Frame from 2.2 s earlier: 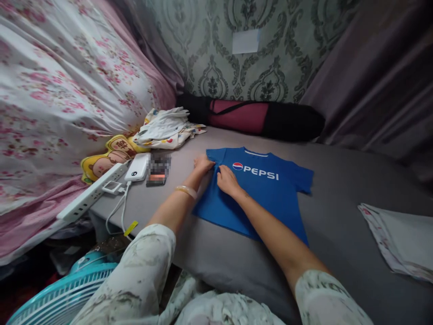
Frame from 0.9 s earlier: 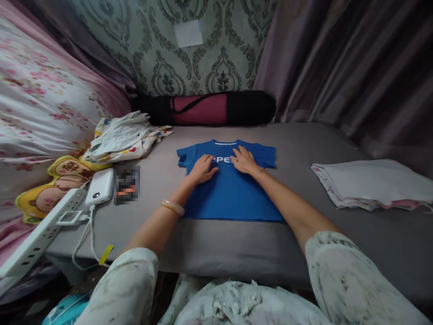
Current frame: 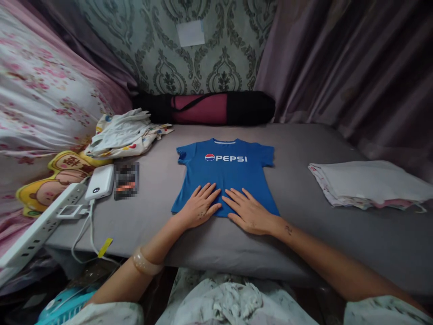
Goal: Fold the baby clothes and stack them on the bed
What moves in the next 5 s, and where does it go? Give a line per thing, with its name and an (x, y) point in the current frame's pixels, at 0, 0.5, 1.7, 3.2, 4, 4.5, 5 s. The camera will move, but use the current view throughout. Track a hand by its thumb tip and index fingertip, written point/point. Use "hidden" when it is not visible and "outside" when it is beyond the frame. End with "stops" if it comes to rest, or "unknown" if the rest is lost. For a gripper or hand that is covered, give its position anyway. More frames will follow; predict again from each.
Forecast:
left hand: (219, 205)/(221, 189) (190, 202)/(192, 188) (251, 150)/(250, 145) (242, 141)/(241, 141) (237, 154)/(230, 140) (237, 159)/(239, 151) (236, 157)/(236, 151)
right hand: (229, 216)/(222, 198) (265, 206)/(257, 192) (272, 198)/(274, 203) (264, 206)/(259, 190) (260, 211)/(249, 207) (260, 212)/(249, 211) (257, 197)/(248, 188)

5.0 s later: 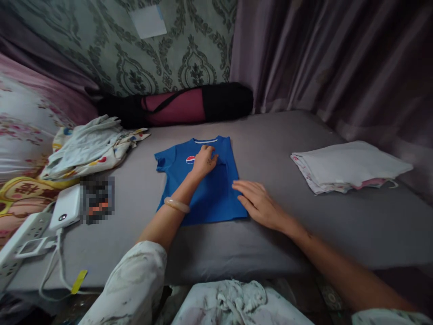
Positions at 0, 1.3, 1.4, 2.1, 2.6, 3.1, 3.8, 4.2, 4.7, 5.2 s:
blue Pepsi baby T-shirt: (203, 182) (201, 183) (201, 183) (202, 183) (201, 183) (203, 180) (199, 180) (198, 179) (198, 180) (194, 182)
left hand: (217, 157)/(217, 150) (240, 201)/(239, 191) (240, 201)/(239, 191) (239, 202)/(239, 191) (240, 202)/(238, 187) (238, 199)/(235, 186) (215, 181)/(213, 173) (207, 179)/(208, 171) stops
right hand: (238, 198)/(230, 189) (211, 146)/(211, 144) (211, 144)/(210, 142) (215, 148)/(221, 141) (215, 140)/(222, 135) (220, 137)/(222, 131) (219, 145)/(225, 139) (216, 150)/(222, 143) (222, 165)/(228, 155) (224, 207)/(229, 192)

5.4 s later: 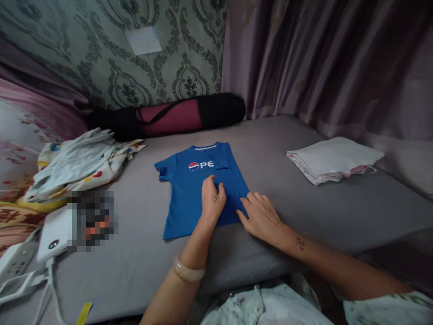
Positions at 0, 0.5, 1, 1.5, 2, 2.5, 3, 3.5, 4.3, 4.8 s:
blue Pepsi baby T-shirt: (202, 186) (203, 186) (205, 184) (207, 187) (211, 190) stops
left hand: (220, 184)/(216, 176) (224, 186)/(221, 178) (226, 186)/(224, 182) (210, 154)/(207, 151) (213, 153)/(207, 152) (214, 147)/(213, 147) (226, 157)/(229, 152) (226, 158)/(232, 152) (216, 179)/(211, 166) (209, 187)/(203, 179)
right hand: (240, 210)/(242, 206) (239, 203)/(242, 209) (233, 185)/(231, 182) (226, 152)/(223, 150) (227, 149)/(227, 146) (227, 152)/(225, 149) (230, 154)/(225, 150) (231, 150)/(225, 145) (228, 146)/(223, 142) (213, 151)/(221, 145)

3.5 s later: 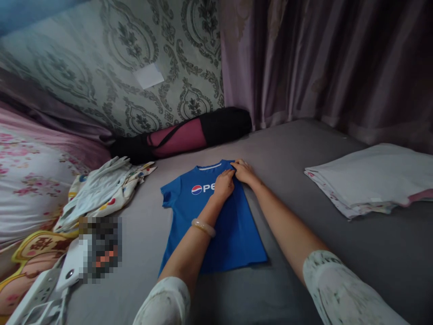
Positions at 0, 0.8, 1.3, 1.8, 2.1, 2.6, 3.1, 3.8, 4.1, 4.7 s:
left hand: (230, 180)/(237, 173) (216, 208)/(212, 192) (206, 219)/(203, 208) (195, 215)/(192, 208) (191, 214)/(189, 207) (184, 212)/(181, 208) (182, 213)/(180, 207) (185, 215)/(184, 210) (188, 218)/(186, 213) (190, 224)/(189, 218)
right hand: (236, 169)/(230, 164) (231, 166)/(227, 161) (216, 172)/(226, 164) (217, 173)/(229, 164) (217, 170)/(228, 163) (217, 170)/(228, 163) (214, 175)/(225, 166) (215, 179)/(224, 169) (215, 183)/(224, 172) (223, 213)/(227, 193)

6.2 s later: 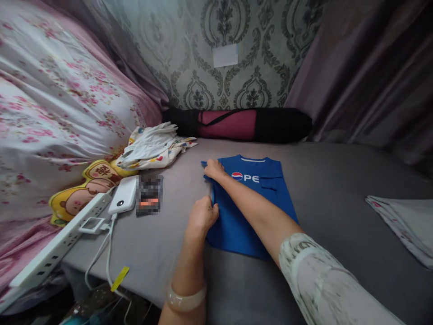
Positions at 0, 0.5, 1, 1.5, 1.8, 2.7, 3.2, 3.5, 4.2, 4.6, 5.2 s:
blue Pepsi baby T-shirt: (249, 200) (255, 204) (258, 207) (260, 207) (259, 206) (257, 205) (257, 203) (257, 202) (257, 206) stops
left hand: (215, 204)/(213, 207) (227, 206)/(228, 205) (236, 216)/(236, 211) (238, 209)/(238, 211) (235, 222)/(239, 205) (221, 194)/(221, 192) (210, 190)/(213, 188) (203, 187)/(207, 185) (203, 187)/(206, 184) (207, 188)/(211, 184) (231, 199)/(236, 195)
right hand: (207, 169)/(206, 167) (237, 161)/(234, 155) (248, 172)/(250, 163) (241, 164)/(239, 159) (225, 169)/(229, 162) (219, 180)/(227, 170) (214, 192)/(219, 179) (212, 199)/(217, 184) (207, 242)/(209, 215) (222, 206)/(217, 196) (245, 169)/(244, 167)

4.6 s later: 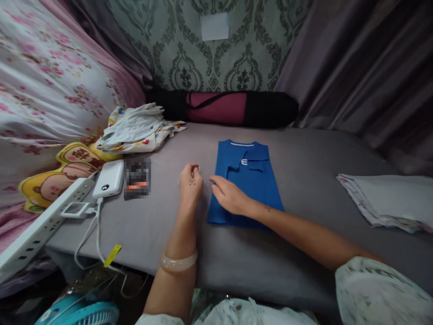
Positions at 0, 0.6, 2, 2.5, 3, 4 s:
left hand: (197, 169)/(201, 166) (220, 179)/(226, 175) stops
right hand: (212, 185)/(208, 177) (235, 152)/(234, 151) (224, 155)/(223, 155) (220, 145)/(222, 140) (217, 149)/(222, 144) (217, 160)/(224, 152)

